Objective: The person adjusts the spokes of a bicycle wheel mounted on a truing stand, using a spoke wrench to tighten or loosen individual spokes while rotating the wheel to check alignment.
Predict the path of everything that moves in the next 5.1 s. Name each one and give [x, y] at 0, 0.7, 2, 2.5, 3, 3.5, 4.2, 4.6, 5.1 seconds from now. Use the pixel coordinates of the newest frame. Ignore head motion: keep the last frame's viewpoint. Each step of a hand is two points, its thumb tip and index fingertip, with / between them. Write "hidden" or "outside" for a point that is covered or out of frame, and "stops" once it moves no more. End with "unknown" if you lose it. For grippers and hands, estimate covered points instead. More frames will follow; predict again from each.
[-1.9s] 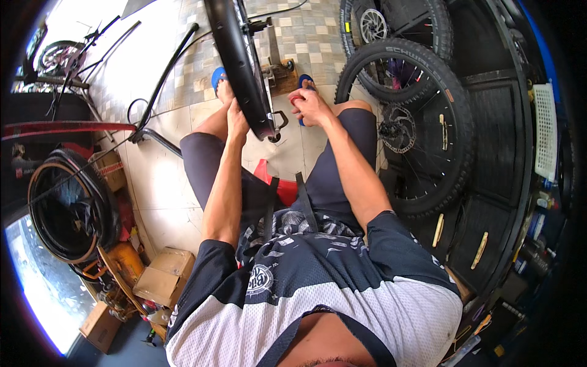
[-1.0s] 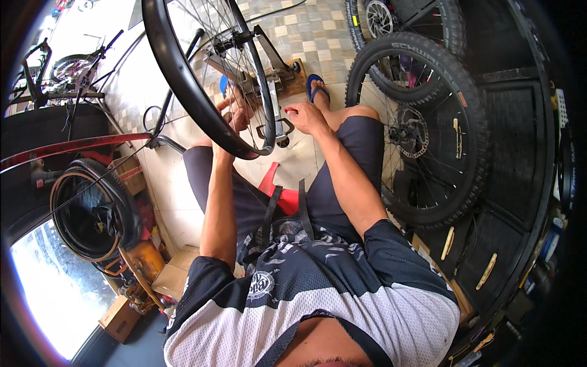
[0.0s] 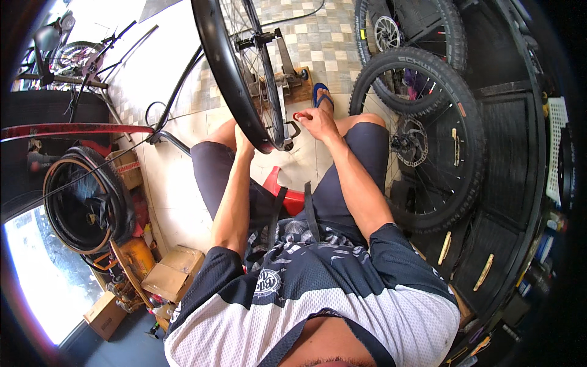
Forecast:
small red spoke wrench: [301, 117] [292, 113] [276, 124] [281, 123] [280, 115] [287, 110] [277, 123] stops
left hand: [256, 118]/[254, 113] [267, 115]/[262, 109] [267, 121]/[274, 123] [278, 118]/[268, 128] [270, 113]/[266, 116] [269, 112]/[265, 116] [273, 118]/[272, 120] [274, 122]/[272, 128] [273, 115]/[268, 129]
right hand: [299, 117]/[300, 116] [291, 119]/[296, 118] [270, 132]/[276, 128] [280, 128]/[279, 126] [283, 119]/[285, 120] [285, 116]/[292, 116] [277, 130]/[282, 128] [279, 130]/[278, 127] [276, 130]/[273, 129]

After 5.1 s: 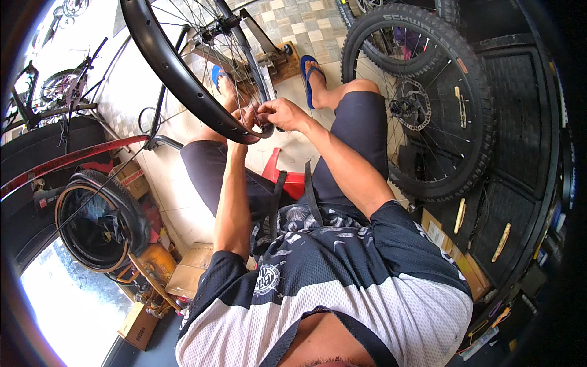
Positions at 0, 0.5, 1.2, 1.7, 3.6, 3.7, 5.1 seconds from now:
left hand: [253, 104]/[252, 118] [255, 102]/[255, 103] [255, 106]/[255, 114] [250, 102]/[249, 118] [253, 106]/[253, 108] stops
right hand: [260, 118]/[257, 117] [265, 109]/[271, 107] [259, 117]/[261, 112] [261, 117]/[260, 114] [261, 118]/[267, 116] [260, 119]/[266, 116] [263, 113]/[269, 110]

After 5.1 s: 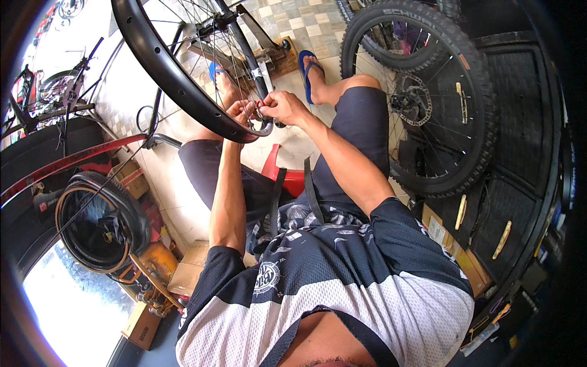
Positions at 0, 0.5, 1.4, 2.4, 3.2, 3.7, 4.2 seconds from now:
small red spoke wrench: [260, 105] [258, 110] [261, 103] [254, 109] [257, 107] [260, 108] [259, 88]
left hand: [253, 101]/[253, 102] [255, 103]/[252, 113] [254, 101]/[252, 102] [244, 98]/[245, 112] [253, 103]/[252, 108] [255, 104]/[249, 112] [233, 91]/[240, 101]
right hand: [262, 110]/[268, 107] [261, 113]/[259, 110] [262, 110]/[268, 107] [257, 110]/[255, 110] [260, 112]/[261, 110] [261, 111]/[257, 111] [264, 92]/[264, 92]

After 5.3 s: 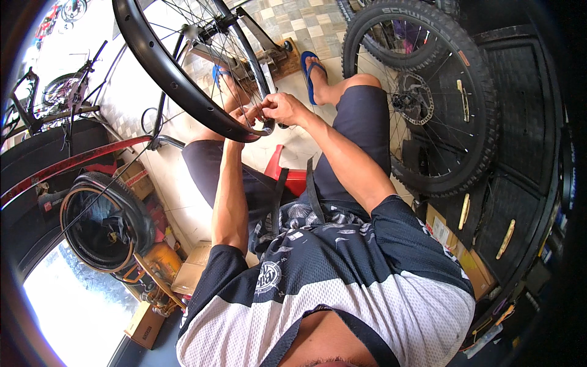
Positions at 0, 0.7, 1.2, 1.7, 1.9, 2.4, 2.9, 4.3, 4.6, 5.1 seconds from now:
small red spoke wrench: [262, 106] [262, 92] [263, 106] [259, 108] [259, 108] [264, 106] [267, 98] [264, 106] [266, 91] [261, 106]
left hand: [257, 103]/[254, 116] [247, 94]/[246, 99] [240, 97]/[241, 101] [254, 107]/[258, 109] [256, 104]/[255, 111] [259, 100]/[253, 112] [241, 97]/[244, 101] [259, 100]/[254, 115] [245, 92]/[248, 100] [238, 98]/[240, 101]
right hand: [263, 112]/[262, 111] [267, 96]/[267, 96] [263, 109]/[269, 107] [260, 116]/[261, 111] [261, 115]/[261, 111] [264, 111]/[263, 108] [268, 103]/[274, 102] [263, 112]/[264, 107] [267, 98]/[272, 96] [262, 111]/[266, 109]

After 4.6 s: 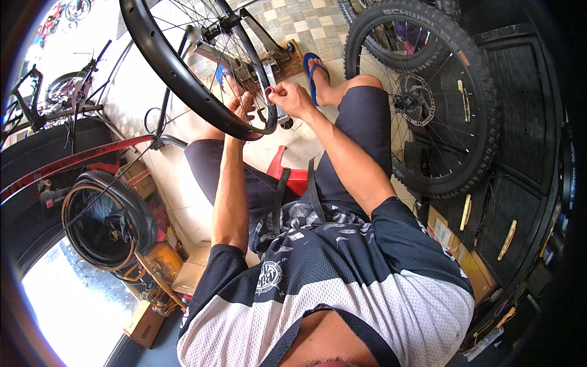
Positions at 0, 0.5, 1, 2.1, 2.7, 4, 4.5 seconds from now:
small red spoke wrench: [269, 92] [264, 106] [263, 106] [265, 107] [268, 94] [259, 111] [265, 107]
left hand: [247, 93]/[250, 100] [241, 98]/[243, 101] [248, 101]/[248, 103] [259, 103]/[255, 115] [248, 94]/[250, 99] [256, 106]/[261, 108] [264, 100]/[258, 113]
right hand: [270, 98]/[274, 97] [265, 111]/[269, 109] [263, 112]/[269, 109] [265, 111]/[263, 109] [270, 97]/[275, 97] [258, 117]/[264, 111] [266, 112]/[268, 109]

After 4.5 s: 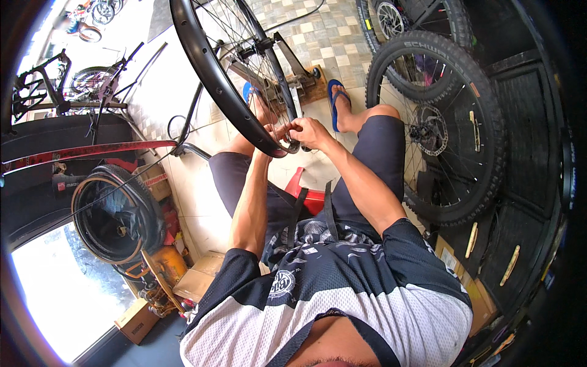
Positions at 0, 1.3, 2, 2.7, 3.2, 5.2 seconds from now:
left hand: [289, 122]/[283, 133] [277, 123]/[276, 121] [280, 128]/[286, 130] [278, 117]/[278, 121] [270, 118]/[271, 121] [265, 117]/[275, 120]

